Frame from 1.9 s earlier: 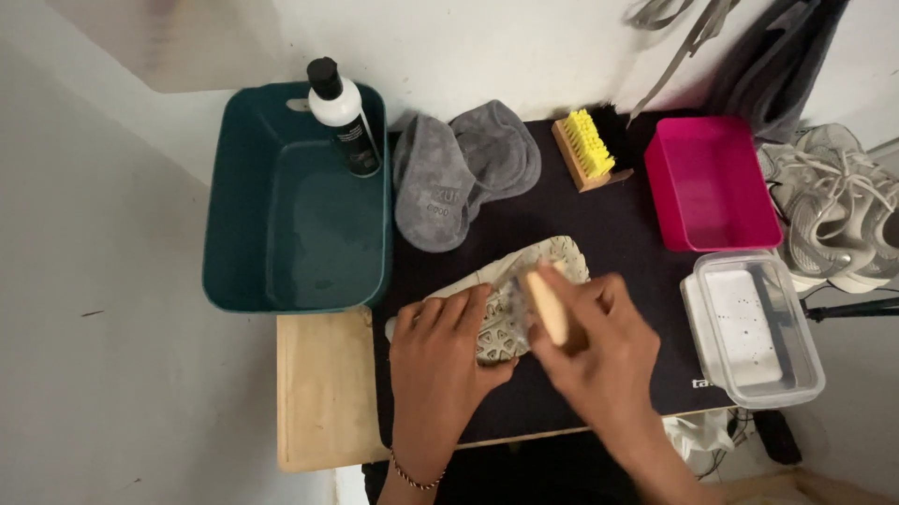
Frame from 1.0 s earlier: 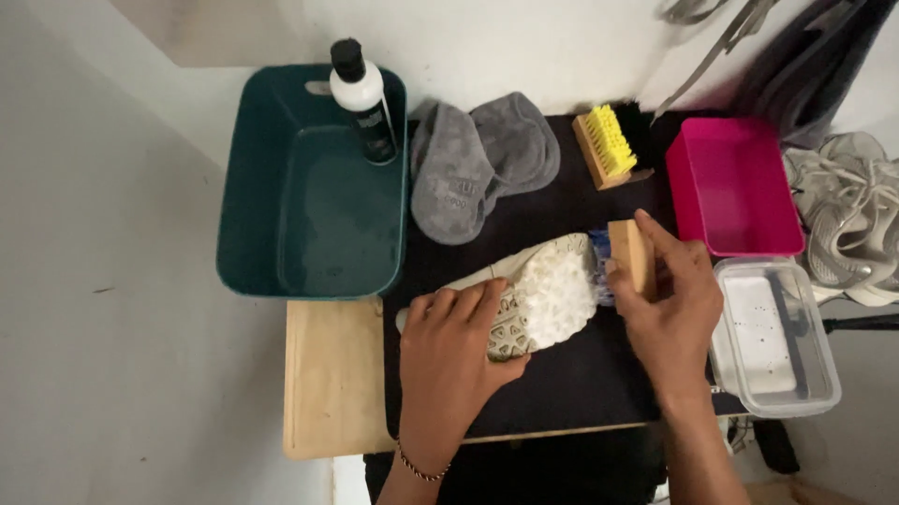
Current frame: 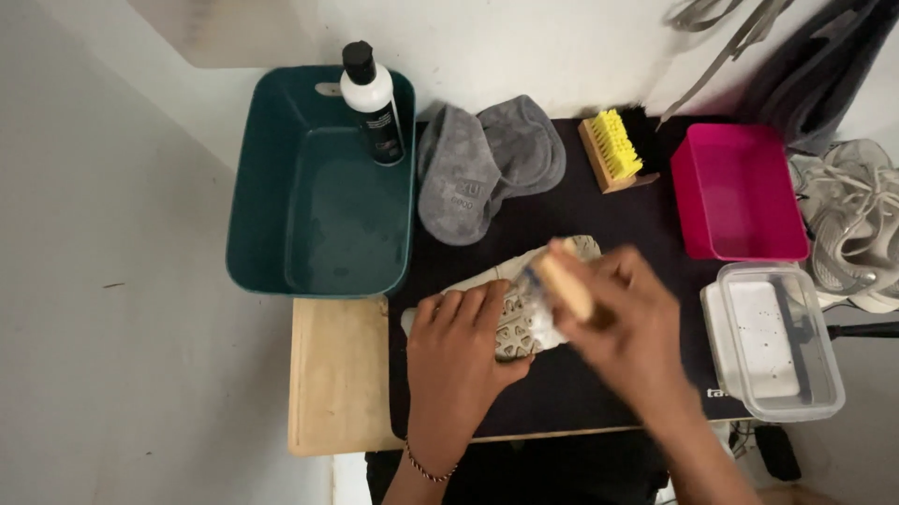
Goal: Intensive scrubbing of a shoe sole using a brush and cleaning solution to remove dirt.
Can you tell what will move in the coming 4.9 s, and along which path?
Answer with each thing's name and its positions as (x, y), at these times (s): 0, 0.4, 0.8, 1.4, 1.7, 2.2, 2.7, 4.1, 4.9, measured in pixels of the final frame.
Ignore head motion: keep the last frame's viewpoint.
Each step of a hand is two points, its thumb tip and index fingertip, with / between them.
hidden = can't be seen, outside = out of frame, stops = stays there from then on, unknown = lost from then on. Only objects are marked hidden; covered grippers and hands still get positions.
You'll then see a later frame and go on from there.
wooden scrub brush with blue bristles: (560, 286) (548, 308) (552, 266) (560, 268) (552, 325) (538, 269) (536, 247) (564, 263) (576, 266)
left hand: (532, 353)/(502, 283) (529, 347)/(503, 284) (532, 356)/(487, 249) (527, 359)/(498, 278) (534, 355)/(495, 274) (536, 357)/(495, 278) (530, 362)/(486, 260) (533, 357)/(485, 254) (533, 359)/(483, 252)
right hand: (553, 306)/(556, 249) (543, 320)/(538, 271) (539, 277)/(545, 225) (545, 281)/(556, 229) (540, 335)/(542, 285) (530, 286)/(534, 231) (520, 262)/(521, 206) (559, 279)/(567, 222) (570, 281)/(586, 225)

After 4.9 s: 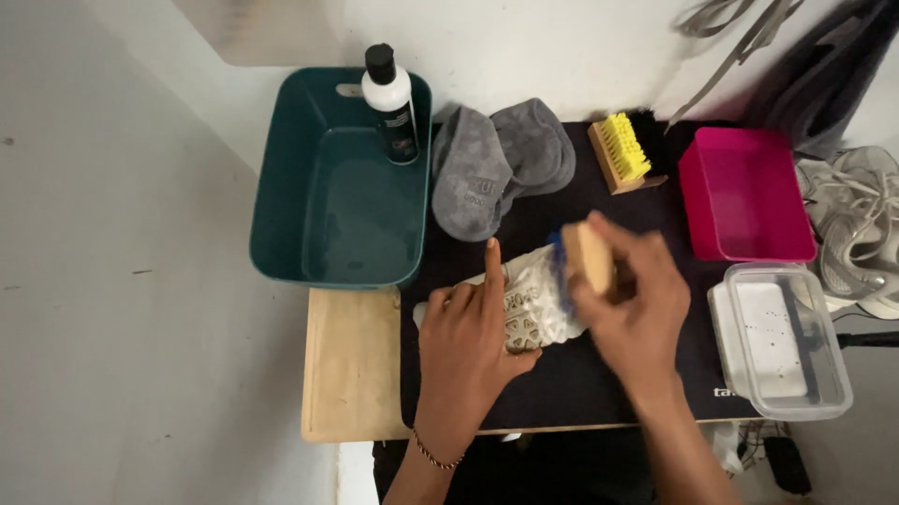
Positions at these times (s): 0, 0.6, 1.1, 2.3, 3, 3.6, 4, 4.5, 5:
wooden scrub brush with blue bristles: (584, 261) (615, 257) (612, 281) (561, 296) (576, 284) (566, 311) (585, 293) (613, 277) (604, 295)
right hand: (578, 276)/(594, 220) (607, 256)/(632, 211) (604, 295)/(628, 248) (555, 309)/(564, 255) (570, 300)/(582, 249) (559, 321)/(578, 275) (578, 312)/(595, 260) (604, 284)/(628, 233) (595, 315)/(619, 266)

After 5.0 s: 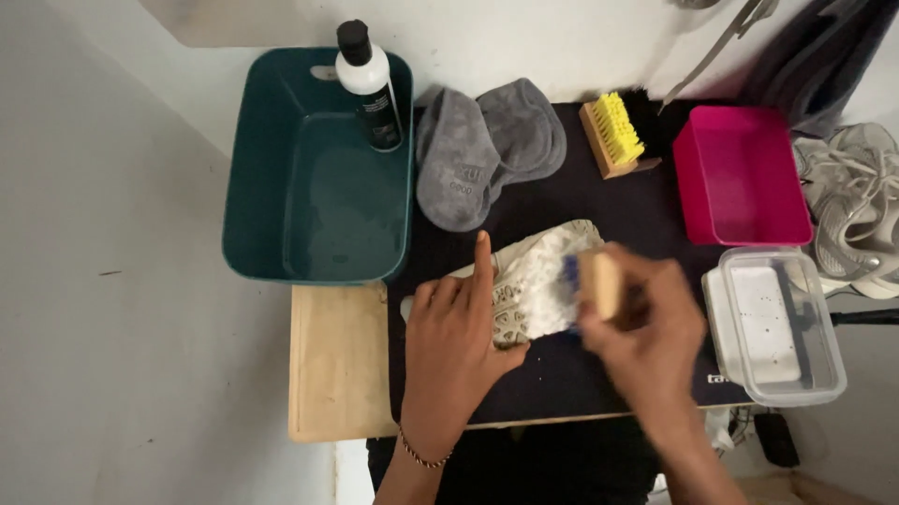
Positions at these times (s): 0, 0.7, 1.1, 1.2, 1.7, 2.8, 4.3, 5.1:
wooden scrub brush with blue bristles: (597, 288) (621, 290) (564, 311) (592, 286) (559, 303) (561, 321) (561, 329) (582, 249)
left hand: (527, 350)/(486, 242) (525, 345)/(486, 240) (527, 348)/(487, 240) (525, 349)/(487, 241) (526, 345)/(487, 243) (529, 352)/(492, 284) stops
right hand: (588, 309)/(612, 257) (608, 291)/(638, 247) (557, 323)/(575, 275) (587, 311)/(604, 253) (549, 312)/(551, 263) (545, 328)/(552, 284) (544, 327)/(551, 286) (572, 247)/(588, 200)

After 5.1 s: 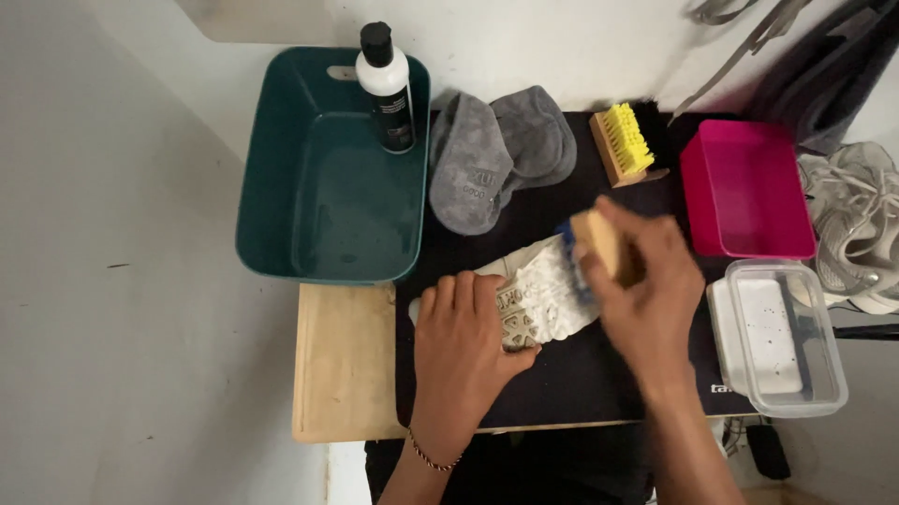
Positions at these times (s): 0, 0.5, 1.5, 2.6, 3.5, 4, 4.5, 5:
wooden scrub brush with blue bristles: (594, 250) (596, 238) (570, 310) (629, 270) (610, 248) (560, 300) (568, 275) (579, 256)
right hand: (584, 247)/(602, 201) (581, 240)/(597, 197) (558, 311)/(573, 268) (616, 269)/(641, 230) (613, 276)/(623, 217) (532, 295)/(556, 278) (540, 274)/(562, 254) (550, 253)/(574, 237)

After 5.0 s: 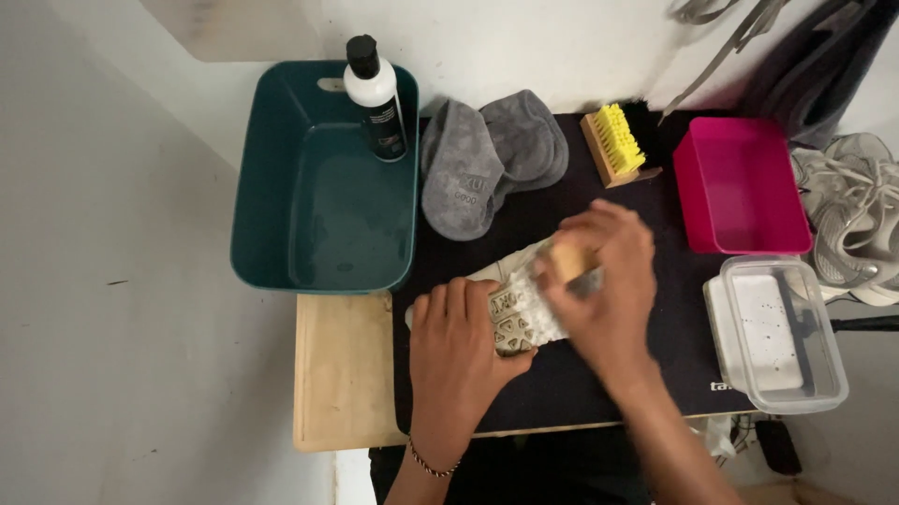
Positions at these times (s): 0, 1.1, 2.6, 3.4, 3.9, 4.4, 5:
wooden scrub brush with blue bristles: (569, 261) (570, 296) (613, 296) (587, 303) (593, 269) (614, 252) (571, 258)
right hand: (541, 258)/(563, 242) (543, 293)/(563, 277) (578, 300)/(607, 281) (550, 305)/(578, 291) (558, 270)/(588, 259) (575, 261)/(607, 232) (563, 266)/(580, 211)

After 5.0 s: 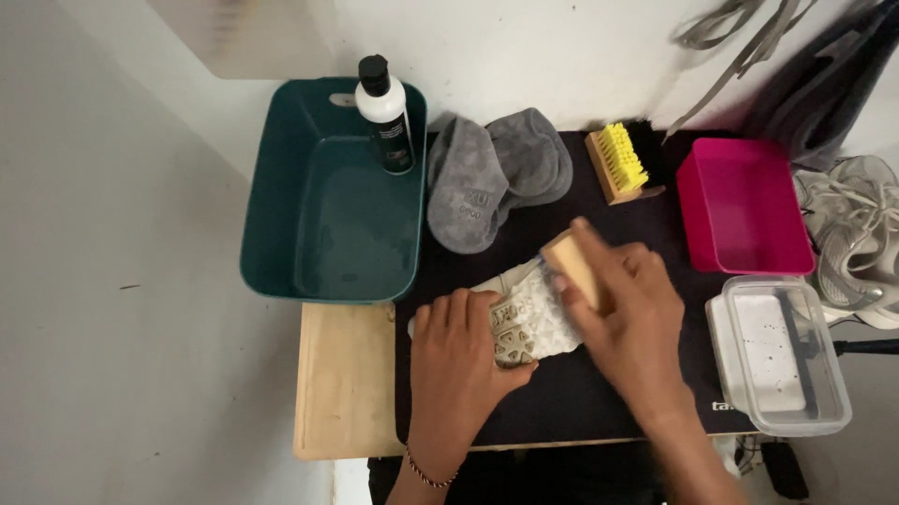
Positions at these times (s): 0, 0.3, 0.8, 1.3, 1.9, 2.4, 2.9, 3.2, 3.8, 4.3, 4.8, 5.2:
wooden scrub brush with blue bristles: (573, 271) (583, 309) (570, 286) (564, 278) (555, 281) (600, 270) (591, 306) (575, 284) (578, 289) (609, 249) (622, 247) (629, 261)
right hand: (565, 278)/(583, 225) (578, 324)/(580, 272) (565, 294)/(566, 248) (566, 283)/(564, 238) (554, 292)/(552, 243) (587, 275)/(607, 231) (582, 310)/(594, 270) (569, 288)/(579, 242) (574, 296)/(580, 250) (604, 263)/(617, 212) (611, 246)/(632, 205) (622, 262)/(639, 220)

